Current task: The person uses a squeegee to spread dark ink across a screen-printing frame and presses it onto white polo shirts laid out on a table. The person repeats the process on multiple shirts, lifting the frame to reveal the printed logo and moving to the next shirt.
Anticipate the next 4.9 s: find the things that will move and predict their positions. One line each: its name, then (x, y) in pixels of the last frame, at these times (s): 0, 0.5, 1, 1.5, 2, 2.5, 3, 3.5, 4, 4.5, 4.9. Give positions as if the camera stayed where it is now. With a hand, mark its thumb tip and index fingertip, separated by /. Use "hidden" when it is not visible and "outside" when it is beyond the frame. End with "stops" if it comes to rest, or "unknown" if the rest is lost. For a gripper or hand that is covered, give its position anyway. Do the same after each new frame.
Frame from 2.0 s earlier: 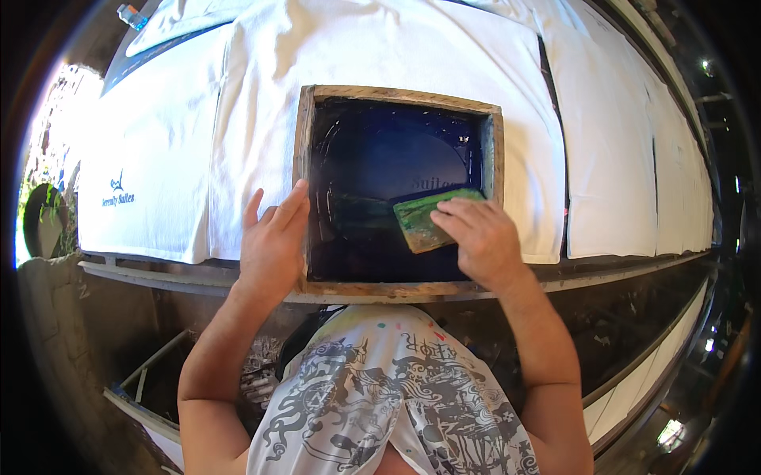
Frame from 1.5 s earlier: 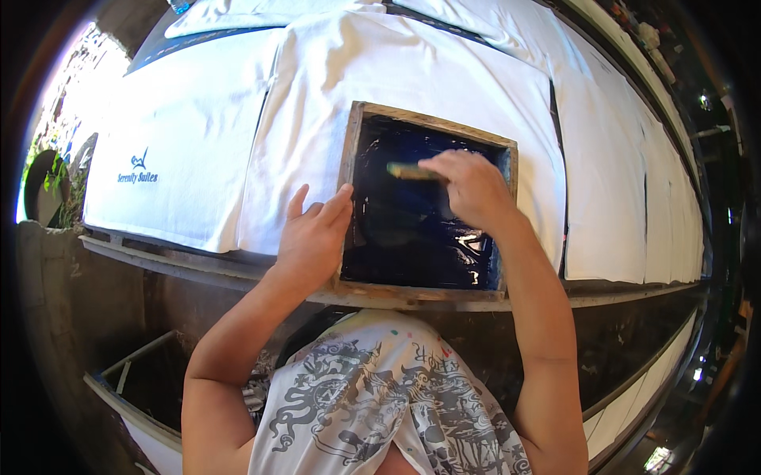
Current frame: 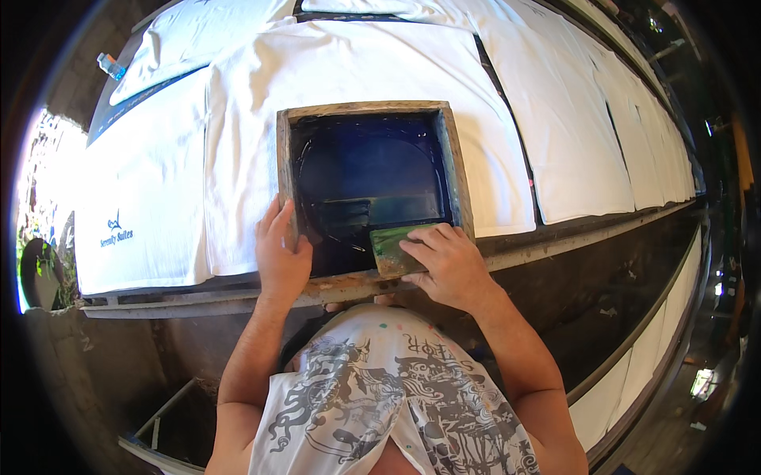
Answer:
wooden screen-printing frame: (371, 194) (368, 193) (331, 193) (277, 315) (355, 363) (461, 309) (587, 185) (612, 155) (598, 174) (594, 176) (591, 179)
green squeegee: (408, 249) (407, 252) (382, 265) (356, 346) (424, 369) (500, 336) (597, 230) (620, 190) (611, 213) (609, 216) (604, 217)
left hand: (297, 238)/(290, 203) (284, 243)/(284, 216) (235, 292)/(227, 279) (274, 431)/(261, 430) (349, 449)/(340, 452) (400, 410)/(397, 413) (530, 232)/(537, 219) (574, 168)/(577, 156) (560, 201)/(565, 193) (563, 204)/(568, 198) (548, 208)/(556, 201)
right hand: (414, 274)/(406, 244) (448, 244)/(458, 209) (441, 276)/(429, 222) (413, 332)/(368, 290) (482, 356)/(441, 330) (551, 326)/(531, 294) (622, 231)/(616, 203) (641, 193)/(632, 174) (631, 212)/(624, 197) (627, 216)/(619, 201) (625, 216)/(618, 202)

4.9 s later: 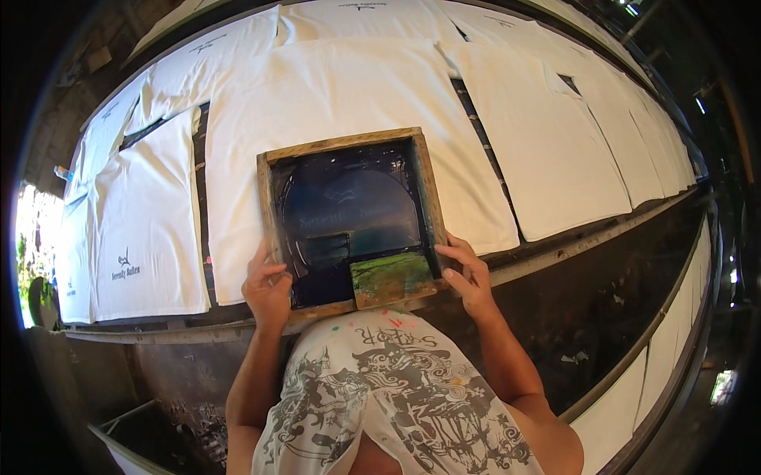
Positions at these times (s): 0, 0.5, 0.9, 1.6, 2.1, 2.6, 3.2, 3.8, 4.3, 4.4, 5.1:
green squeegee: (394, 279) (396, 279) (397, 277) (396, 277) (392, 278) (395, 277) (392, 271) (382, 280) (344, 230) (343, 210) (345, 198)
left hand: (285, 275)/(283, 268) (289, 275)/(288, 269) (291, 272)/(290, 269) (292, 273)/(287, 270) (288, 271)/(286, 257) (274, 204)/(277, 159) (282, 208)/(300, 156) (284, 198)/(293, 174) (278, 204)/(291, 172) stops
right hand: (444, 273)/(437, 247) (447, 271)/(441, 245) (449, 270)/(443, 244) (446, 273)/(439, 247) (414, 291)/(412, 267) (417, 298)/(404, 278) (424, 282)/(398, 266) (410, 292)/(384, 276) (362, 244)/(339, 226) (360, 220)/(338, 205) (371, 181)/(347, 183)

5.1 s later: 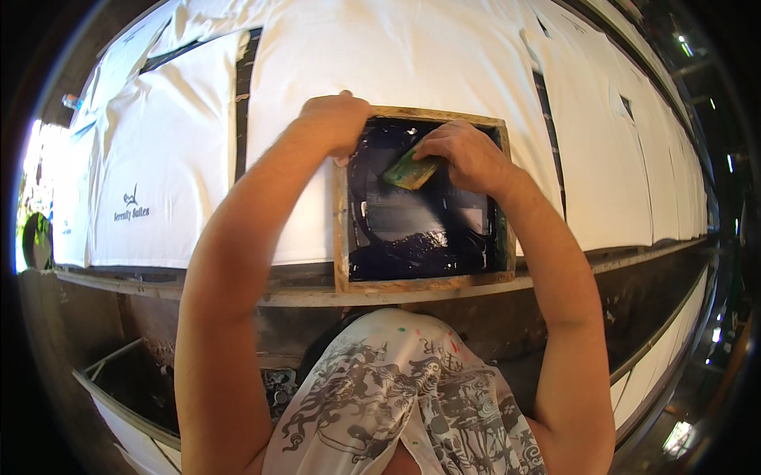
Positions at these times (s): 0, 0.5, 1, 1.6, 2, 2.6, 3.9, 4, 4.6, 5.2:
green squeegee: (416, 167) (454, 234) (410, 171) (411, 215) (450, 151) (446, 241) (450, 147) (448, 149) (449, 232) (402, 195)
left hand: (336, 159)/(357, 125) (330, 159)/(363, 111) (336, 151)/(361, 110) (333, 177)/(341, 154) (336, 179)/(343, 153) (333, 176)/(340, 154) (316, 246)/(335, 219) (314, 246)/(334, 219) (327, 218)/(332, 202) (329, 218)/(332, 188)
right hand: (448, 156)/(421, 152) (472, 249)/(456, 231) (438, 175)/(413, 162) (429, 229)/(407, 209) (478, 159)/(453, 147) (467, 254)/(447, 235) (478, 163)/(453, 147) (476, 163)/(451, 147) (470, 235)/(448, 224) (426, 202)/(399, 187)

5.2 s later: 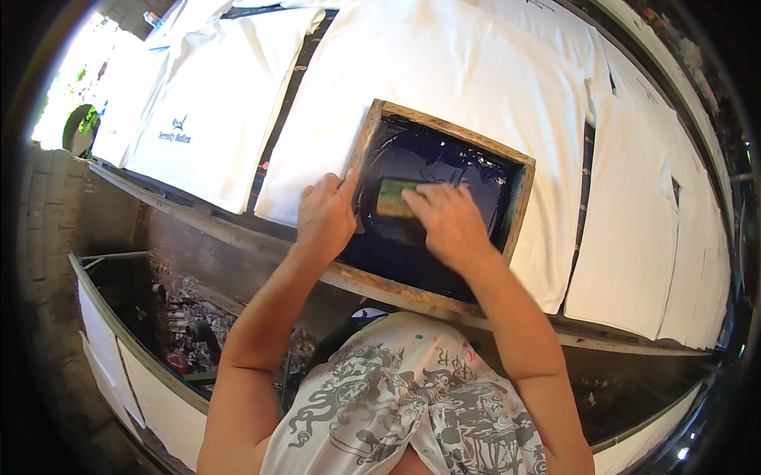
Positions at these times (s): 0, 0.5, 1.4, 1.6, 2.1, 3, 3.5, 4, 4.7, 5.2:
green squeegee: (414, 199) (474, 163) (427, 160) (408, 189) (448, 244) (433, 148) (415, 217) (447, 222) (409, 212) (427, 157)
left hand: (341, 198)/(353, 172) (345, 198)/(355, 170) (340, 199)/(354, 168) (338, 198)/(352, 166) (335, 192)/(348, 165) (340, 193)/(360, 158) stops
right hand: (434, 214)/(413, 191) (491, 183)/(467, 161) (445, 176)/(429, 157) (431, 197)/(412, 186) (465, 257)/(451, 237) (450, 162)/(430, 146) (438, 230)/(415, 209) (461, 237)/(442, 213) (424, 228)/(404, 204) (444, 165)/(423, 153)

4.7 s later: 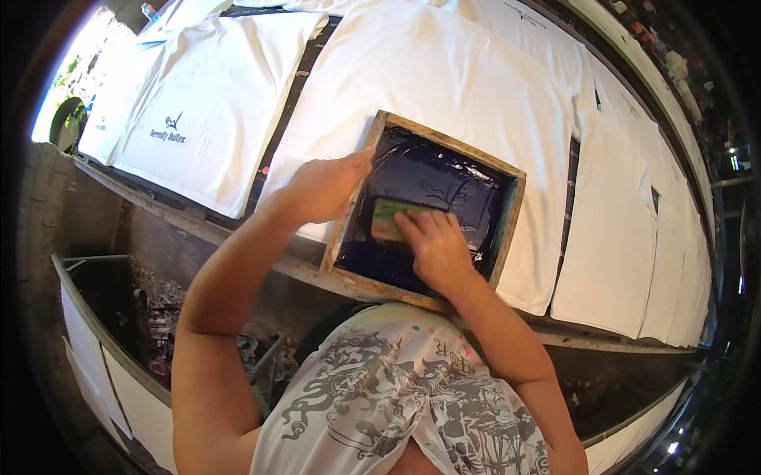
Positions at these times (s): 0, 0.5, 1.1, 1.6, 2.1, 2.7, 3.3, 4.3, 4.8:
green squeegee: (409, 222) (426, 169) (456, 231) (448, 224) (407, 186) (447, 254) (436, 277) (403, 195) (456, 232)
left hand: (343, 203)/(363, 170) (342, 202)/(362, 167) (339, 208)/(361, 166) (341, 205)/(363, 164) (341, 207)/(362, 167) (337, 207)/(359, 163) (340, 202)/(355, 167) (350, 203)/(348, 183) (339, 201)/(339, 182)
right hand: (423, 237)/(404, 214) (443, 177)/(423, 165) (481, 242)/(461, 227) (472, 234)/(451, 217) (431, 193)/(409, 184) (461, 268)/(449, 248) (440, 292)/(435, 269) (430, 199)/(409, 187) (481, 245)/(458, 234)

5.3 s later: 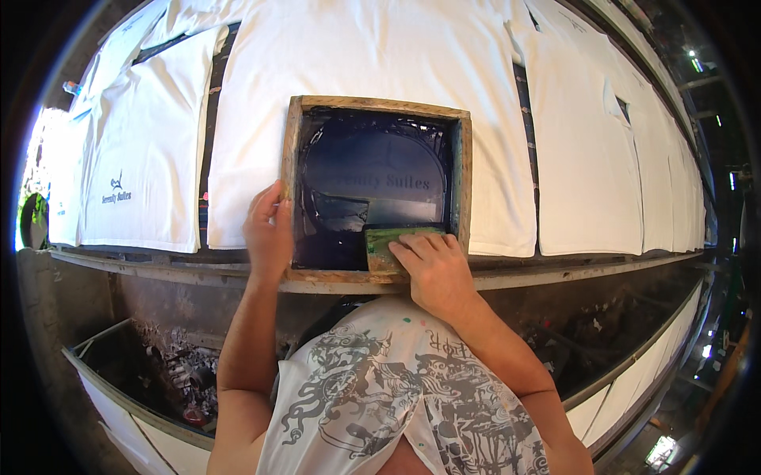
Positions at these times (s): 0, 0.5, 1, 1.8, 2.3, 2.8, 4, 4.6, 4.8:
wooden screen-printing frame: (376, 190) (376, 186) (383, 181) (562, 303) (582, 297) (604, 249) (617, 197) (641, 172) (637, 160)
green squeegee: (403, 252) (407, 256) (416, 262) (544, 351) (563, 344) (597, 305) (616, 236) (640, 212) (650, 199)
left hand: (284, 202)/(277, 182) (295, 219)/(289, 188) (293, 220)/(293, 209) (515, 304)/(525, 298) (552, 299)/(564, 291) (578, 252)/(588, 244) (578, 211)/(586, 199) (598, 190)/(599, 173) (609, 185)/(607, 168)
right hand: (410, 268)/(397, 246) (446, 252)/(463, 220) (469, 270)/(479, 240) (577, 371)/(582, 349) (590, 365)/(594, 348) (624, 321)/(624, 306) (638, 233)/(633, 213) (654, 221)/(649, 204) (607, 239)/(599, 229)

